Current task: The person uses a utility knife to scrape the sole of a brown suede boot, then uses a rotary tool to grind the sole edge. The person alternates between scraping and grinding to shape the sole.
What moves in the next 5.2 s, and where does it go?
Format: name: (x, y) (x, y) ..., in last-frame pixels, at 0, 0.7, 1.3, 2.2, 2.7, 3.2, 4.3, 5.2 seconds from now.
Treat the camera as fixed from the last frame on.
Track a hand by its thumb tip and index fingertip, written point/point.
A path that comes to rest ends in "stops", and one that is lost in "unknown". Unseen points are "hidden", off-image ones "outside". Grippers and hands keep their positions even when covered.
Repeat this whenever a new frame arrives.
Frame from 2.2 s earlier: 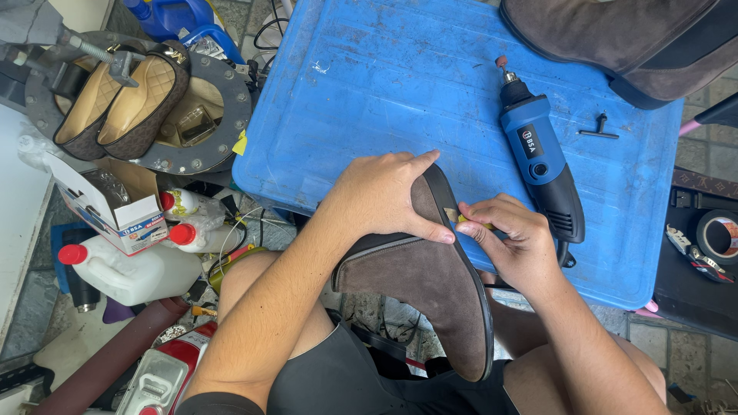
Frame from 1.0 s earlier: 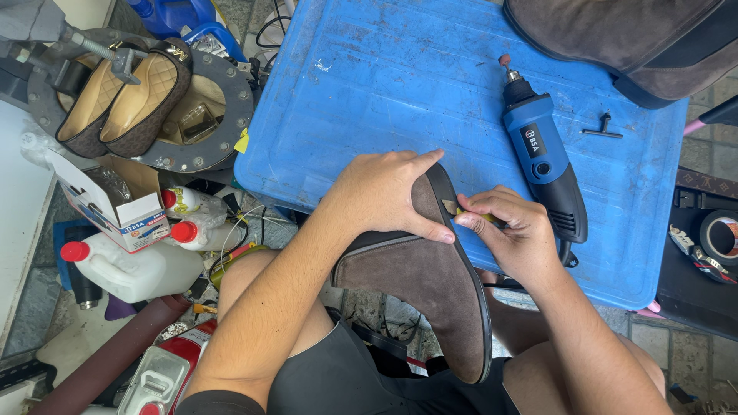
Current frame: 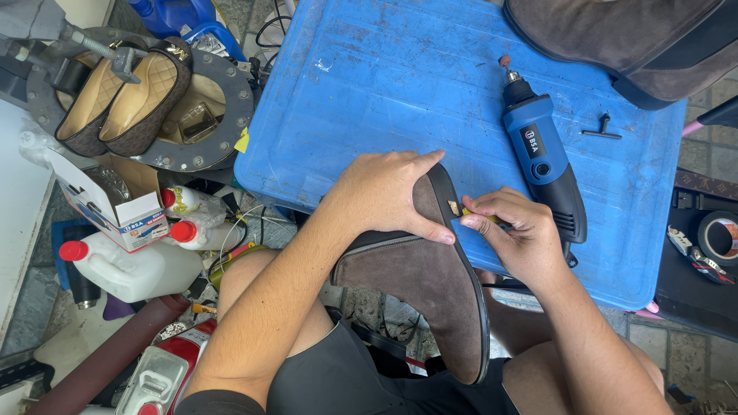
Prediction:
left hand: (447, 253)/(433, 153) (446, 254)/(435, 152) (446, 255)/(436, 151) (452, 261)/(439, 161) (447, 255)/(425, 170) (446, 256)/(428, 166) (447, 255)/(430, 166) (444, 250)/(428, 173)
right hand: (462, 222)/(465, 214) (464, 220)/(466, 212) (465, 221)/(464, 210) (469, 210)/(470, 200) (473, 229)/(475, 215) (469, 223)/(471, 218) (464, 221)/(467, 217) (470, 217)/(469, 212)

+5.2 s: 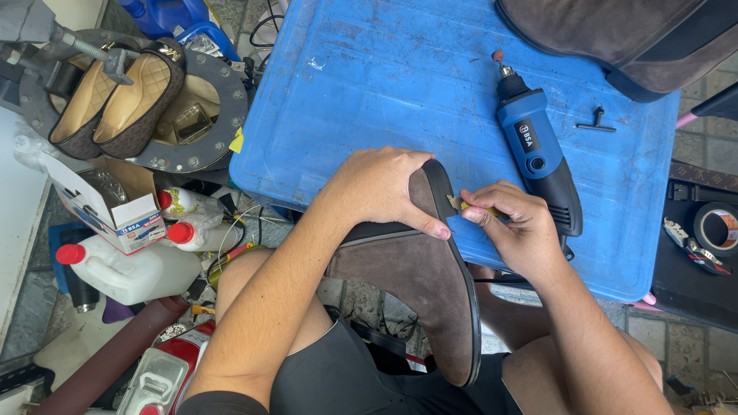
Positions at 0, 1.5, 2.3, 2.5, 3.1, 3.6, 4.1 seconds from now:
brown suede boot: (417, 267) (418, 269) (420, 268) (419, 268) (417, 266) (413, 263) (383, 205)
yellow utility knife: (479, 211) (475, 200) (475, 195) (477, 195) (528, 152) (613, 165) (616, 165)
blue and black rotary tool: (535, 156) (535, 156) (535, 156) (535, 156) (535, 156) (535, 156) (566, 169)
left hand: (440, 246)/(423, 170) (440, 251)/(422, 159) (441, 251)/(422, 161) (441, 250)/(421, 161) (440, 245)/(421, 160) (444, 236)/(422, 159) (443, 217)/(424, 96)
right hand: (466, 213)/(465, 208) (458, 202)/(458, 197) (458, 199)/(457, 191) (460, 201)/(458, 178) (521, 159)/(521, 141) (604, 153)/(613, 141) (545, 182)/(576, 144)

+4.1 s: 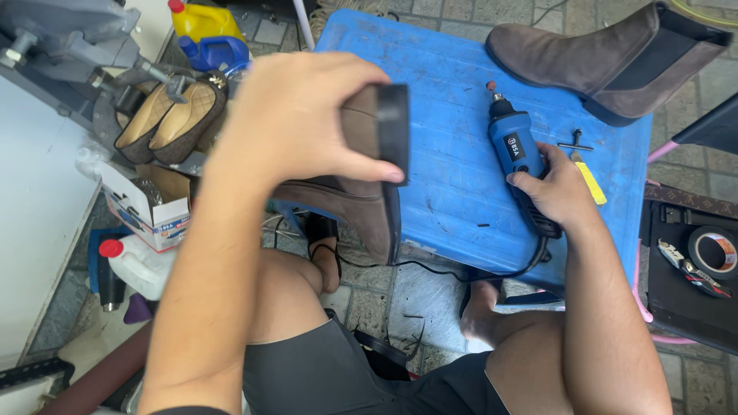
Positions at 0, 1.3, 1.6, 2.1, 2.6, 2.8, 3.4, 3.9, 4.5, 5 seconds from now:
brown suede boot: (357, 179) (368, 145) (368, 145) (376, 142) (413, 148) (420, 150) stops
blue and black rotary tool: (521, 161) (506, 192) (499, 195) (471, 223) (445, 269) (432, 272) (436, 273) (436, 274) (431, 276) (427, 280)
left hand: (399, 176)/(379, 83) (449, 263)/(439, 223) (469, 248)/(466, 222) (369, 149)/(310, 116) (407, 185)/(399, 129) (415, 182)/(409, 129) (424, 191)/(411, 140) stops
right hand: (512, 180)/(537, 147) (512, 168)/(495, 153) (509, 171)/(487, 160) (449, 237)/(462, 192) (427, 281)/(441, 246) (411, 280)/(431, 250) (415, 281)/(436, 254) (412, 281)/(437, 255) (408, 284)/(432, 258) (406, 287)/(427, 261)

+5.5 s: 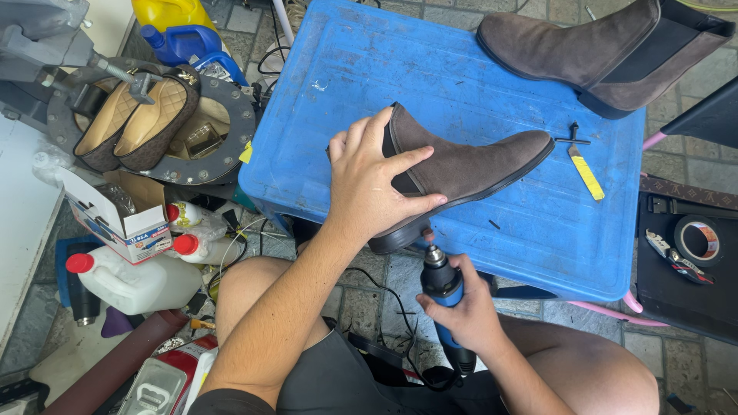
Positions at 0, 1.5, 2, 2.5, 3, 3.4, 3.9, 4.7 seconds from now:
blue and black rotary tool: (445, 297) (457, 294) (459, 291) (457, 289) (462, 293) (457, 293) (453, 294) (450, 296)
right hand: (417, 300)/(441, 276) (431, 302)/(452, 272) (431, 300)/(453, 272) (430, 295)/(454, 268) (435, 297)/(455, 270) (429, 300)/(453, 272) (426, 303)/(450, 274) (425, 304)/(449, 275)

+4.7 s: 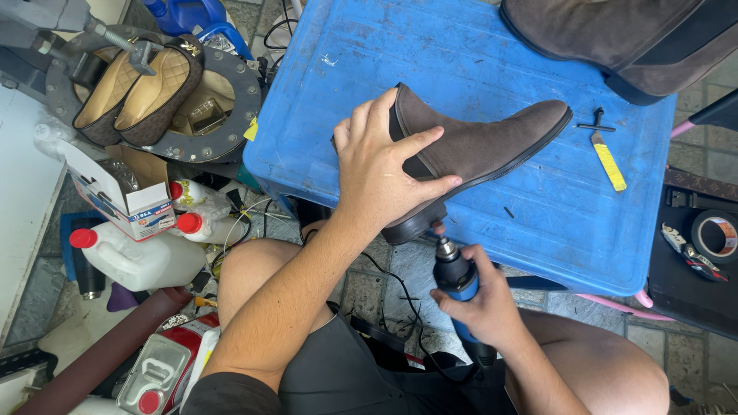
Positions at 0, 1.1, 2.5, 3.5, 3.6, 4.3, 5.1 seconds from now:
brown suede boot: (452, 149) (453, 148) (451, 148) (454, 148) (454, 148) (439, 135) (435, 136)
blue and black rotary tool: (459, 288) (469, 288) (461, 292) (477, 284) (476, 284) (506, 284) (502, 284)
left hand: (457, 186)/(438, 137) (459, 188)/(438, 138) (457, 187)/(438, 137) (458, 186)/(438, 136) (459, 186)/(438, 135) (429, 151)/(410, 113) (400, 231)/(427, 168)
right hand: (432, 296)/(459, 267) (440, 294)/(465, 264) (433, 295)/(454, 266) (448, 289)/(470, 260) (447, 288)/(469, 261) (489, 279)/(503, 240) (483, 275)/(501, 245)

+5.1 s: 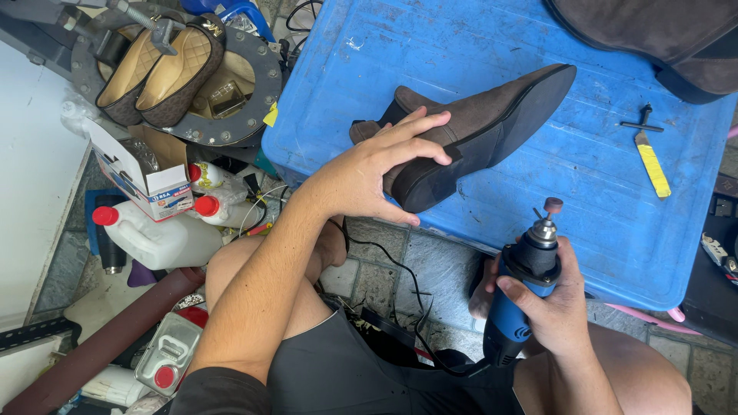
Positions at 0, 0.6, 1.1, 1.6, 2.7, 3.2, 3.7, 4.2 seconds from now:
brown suede boot: (459, 130) (468, 133) (482, 142) (487, 146) (482, 146) (480, 145) stops
blue and black rotary tool: (521, 290) (508, 283) (502, 283) (492, 283) (481, 289) (491, 289) (478, 291) (468, 290)
left hand: (415, 229)/(447, 164) (445, 194)/(451, 158) (460, 188)/(462, 140) (462, 192)/(468, 145) (459, 190)/(464, 143) (460, 188)/(465, 142) (458, 191)/(464, 143) (456, 187)/(458, 141)
right hand: (501, 280)/(523, 249) (478, 283)/(500, 252) (471, 284)/(494, 253) (459, 281)/(489, 253) (450, 288)/(478, 260) (460, 287)/(488, 263) (446, 291)/(475, 264) (436, 292)/(464, 265)

